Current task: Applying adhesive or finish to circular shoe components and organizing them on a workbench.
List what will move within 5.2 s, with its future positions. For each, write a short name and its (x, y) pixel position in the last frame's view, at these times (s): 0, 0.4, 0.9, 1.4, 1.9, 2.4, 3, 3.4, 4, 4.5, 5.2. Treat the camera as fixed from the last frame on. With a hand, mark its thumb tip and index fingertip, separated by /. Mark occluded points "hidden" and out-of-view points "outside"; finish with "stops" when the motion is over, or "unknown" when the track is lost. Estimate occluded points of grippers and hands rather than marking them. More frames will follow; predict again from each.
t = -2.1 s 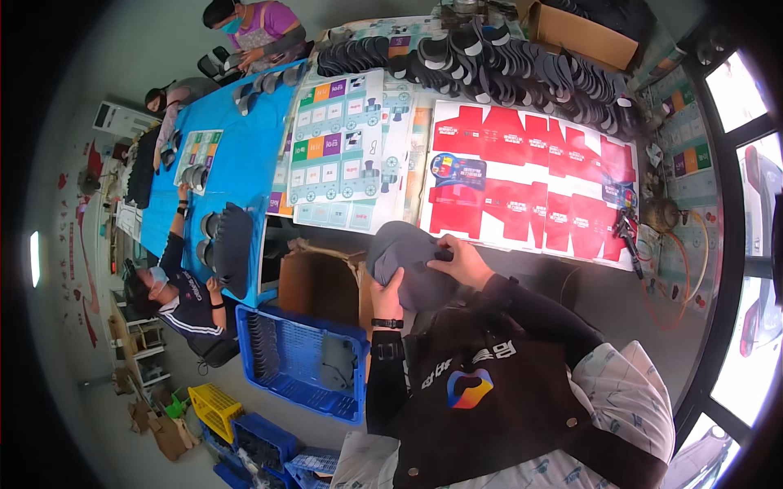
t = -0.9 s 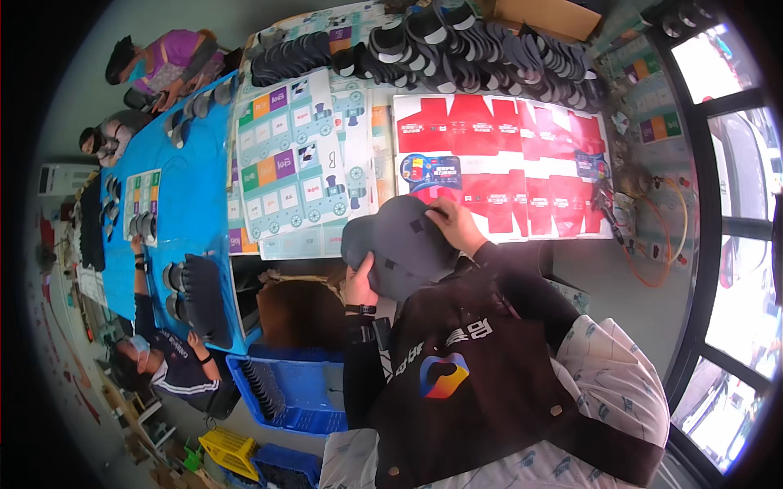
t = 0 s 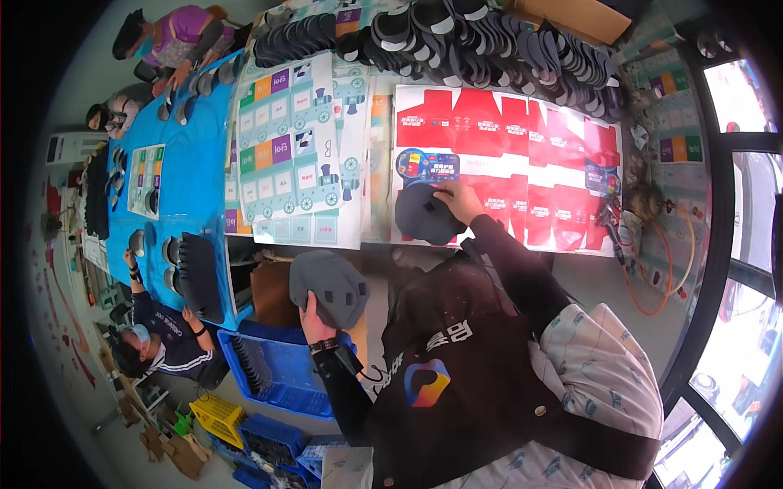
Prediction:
stack of dark grey fabric discs: (328, 287) (333, 304) (337, 302) (340, 289) (355, 295) (409, 274) (471, 261) (442, 260) (420, 287) (419, 285) (414, 284)
dark grey fabric disc: (432, 213) (427, 209) (441, 212) (471, 214) stops
dark grey fabric disc: hidden hidden hidden hidden hidden hidden hidden (553, 220) (534, 217) (533, 218) (527, 213)
left hand: (312, 292)/(310, 279) (316, 310)/(314, 297) (318, 308)/(318, 295) (322, 296)/(321, 281) (337, 303)/(335, 289) (383, 281)/(379, 266) (462, 266)/(458, 245) (430, 273)/(421, 251) (413, 304)/(398, 286) (413, 302)/(398, 285) (406, 303)/(394, 285)
right hand: (437, 194)/(440, 188) (433, 189)/(437, 184) (457, 216)/(464, 211) (484, 213)/(490, 211) (482, 203)/(490, 194) (456, 232)/(453, 227) (509, 237)/(514, 232) (556, 202)/(554, 198) (539, 199)/(541, 195) (541, 199)/(539, 195) (539, 208)/(542, 190)

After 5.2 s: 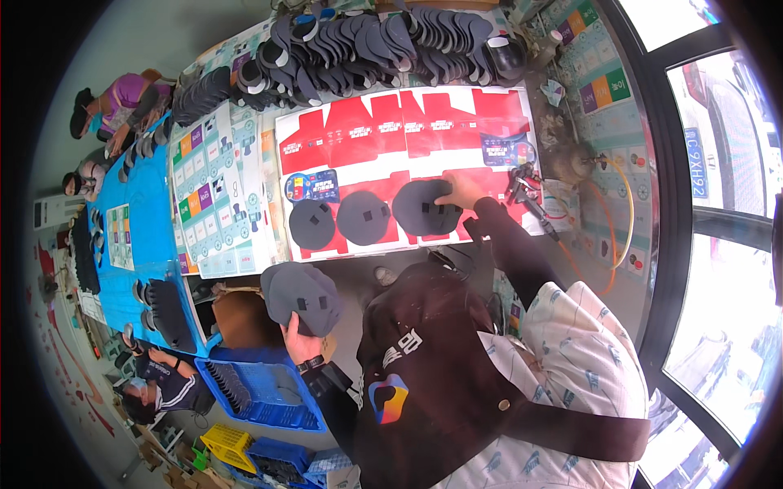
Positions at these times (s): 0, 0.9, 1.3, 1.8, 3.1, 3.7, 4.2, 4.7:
stack of dark grey fabric discs: (301, 297) (306, 286) (308, 283) (311, 279) (250, 258) (251, 276) (269, 254) (281, 243)
dark grey fabric disc: (434, 205) (473, 206) stops
dark grey fabric disc: hidden hidden hidden hidden (243, 240) (308, 164) (302, 158) (302, 158)
dark grey fabric disc: hidden hidden hidden hidden hidden hidden (260, 236) (305, 177)
left hand: (293, 315)/(284, 300) (296, 304)/(289, 289) (299, 300)/(289, 285) (302, 299)/(293, 283) (247, 267)/(245, 252) (239, 287)/(239, 278) (256, 256)/(261, 250) (274, 246)/(274, 233)
right hand: (438, 199)/(442, 179) (493, 204)/(497, 197) (498, 204)/(502, 199) (471, 189)/(462, 197) (253, 229)/(260, 221) (319, 156)/(321, 156) (258, 214)/(268, 201) (318, 155)/(323, 157)

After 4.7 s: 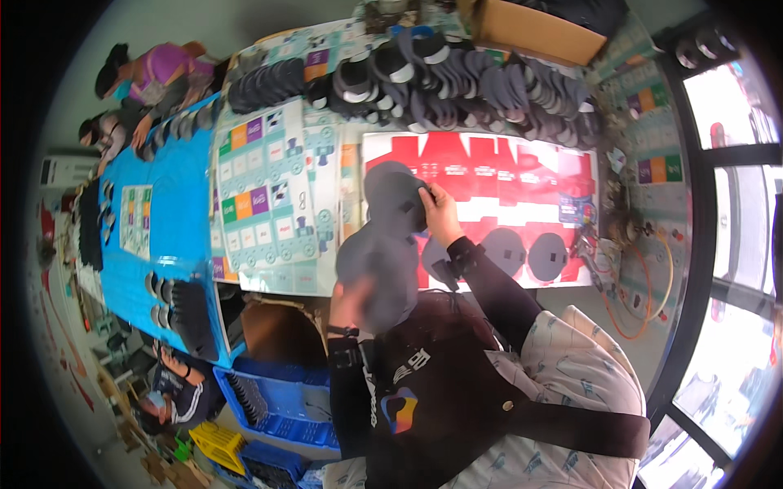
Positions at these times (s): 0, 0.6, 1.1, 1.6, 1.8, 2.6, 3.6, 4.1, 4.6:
stack of dark grey fabric discs: (377, 275) (369, 284) (412, 283) (451, 302) (439, 293) (448, 310) (494, 280) (469, 294) (444, 309)
dark grey fabric disc: (401, 205) (446, 189) stops
dark grey fabric disc: hidden hidden (400, 246) (447, 240) (498, 203) (487, 194) (501, 192) stops
left hand: (370, 278)/(367, 261) (353, 296)/(349, 281) (390, 275)/(393, 266) (434, 286)/(434, 269) (416, 293)/(415, 278) (419, 320)/(412, 304) (456, 278)/(453, 266) unknown
right hand: (427, 189)/(429, 191) (462, 176)/(462, 175) (408, 246)/(409, 228) (472, 235)/(478, 235) (509, 203)/(508, 198) (506, 192)/(512, 180) (556, 201)/(552, 202) (554, 192)/(552, 190) (543, 197)/(546, 190)

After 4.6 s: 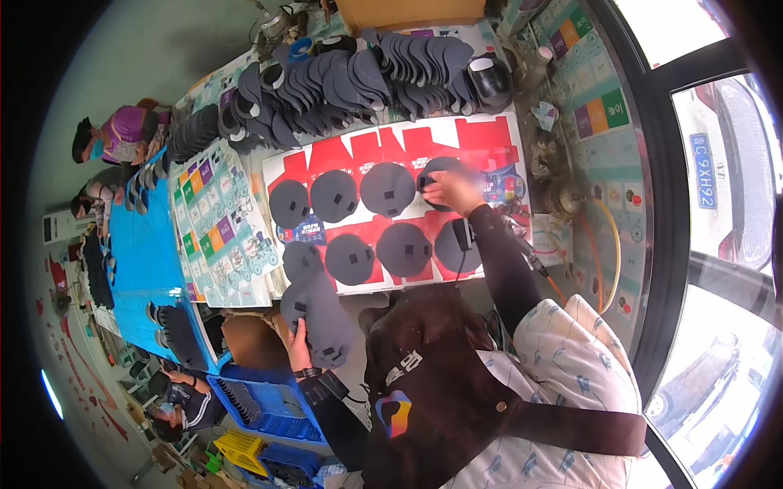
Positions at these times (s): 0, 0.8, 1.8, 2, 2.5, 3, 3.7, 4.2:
stack of dark grey fabric discs: (318, 318) (305, 385) (294, 412) (298, 389) (295, 400) stops
left hand: (300, 322)/(302, 312) (297, 392)/(294, 386) (293, 415)/(288, 413) (298, 393)/(293, 388) (273, 367)/(267, 362) (272, 254)/(280, 254) (264, 280)/(259, 283) (346, 256)/(356, 259)
right hand: (442, 181)/(447, 172) (360, 176)/(352, 174) (312, 234)/(311, 221) (340, 253)/(335, 238) (488, 313)/(487, 312) (516, 336)/(515, 335) (504, 290)/(504, 293) (505, 262)/(511, 252)

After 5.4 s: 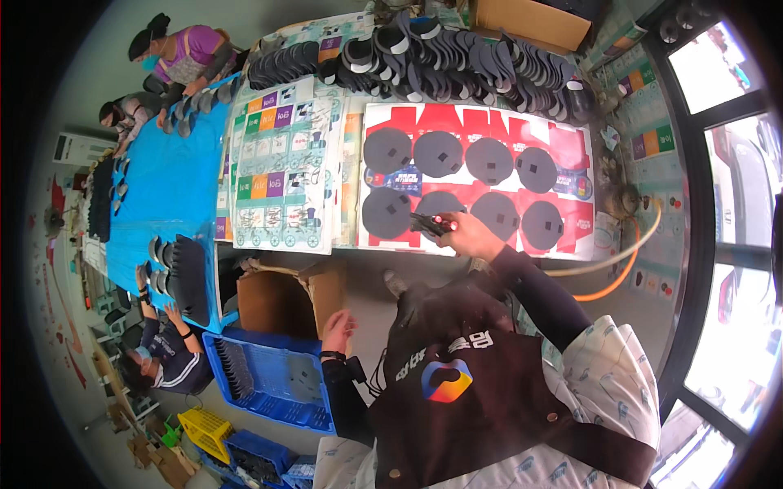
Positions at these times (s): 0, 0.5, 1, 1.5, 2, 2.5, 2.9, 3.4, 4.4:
spray gun with hoses: (434, 224) (409, 215) (403, 207) (401, 208) (418, 212) (416, 201) (415, 209) (406, 213) (471, 220)
left hand: (344, 313)/(347, 311) (314, 317)/(318, 313) (319, 321)/(322, 317) (324, 323)/(326, 319) (327, 324)/(329, 320) (325, 325)/(327, 321) (326, 323)/(329, 319) (328, 329)/(330, 324) (329, 308)/(334, 305)
right hand: (444, 238)/(437, 225) (410, 220)/(412, 216) (407, 218)/(405, 211) (403, 217)/(403, 210) (419, 215)/(419, 209) (419, 210)/(418, 205) (415, 220)/(418, 214) (412, 224)/(409, 217) (472, 233)/(475, 222)

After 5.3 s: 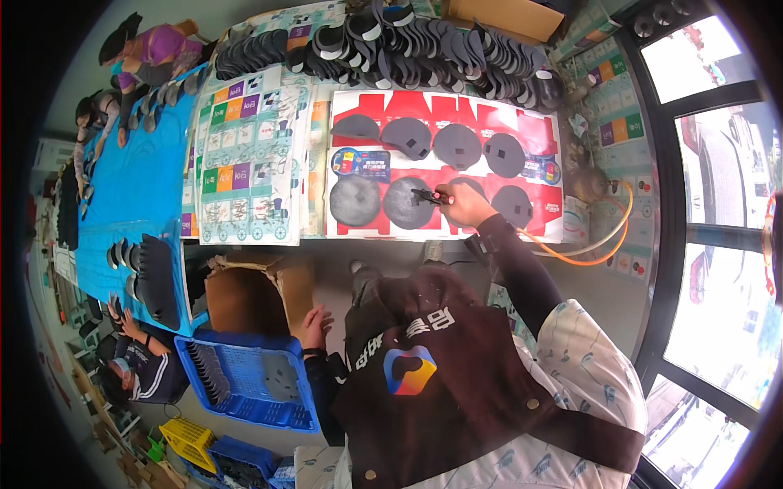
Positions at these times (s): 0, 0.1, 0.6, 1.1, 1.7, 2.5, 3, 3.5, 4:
spray gun with hoses: (433, 197) (432, 194) (443, 205) (428, 226) (500, 211) (484, 211) (496, 210) (489, 217) (508, 227)
left hand: (320, 310)/(323, 306) (321, 311)/(323, 307) (317, 306)/(320, 304) (315, 305)/(320, 303) (331, 304)/(334, 301) (360, 325)/(361, 323) (359, 323)/(359, 322) (359, 324)/(360, 324) (365, 332)/(366, 331)
right hand: (440, 201)/(441, 201) (437, 198)/(440, 199) (450, 211)/(449, 209) (439, 231)/(434, 224) (506, 217)/(504, 217) (491, 219)/(486, 210) (504, 212)/(501, 211) (493, 226)/(490, 219) (515, 240)/(514, 229)

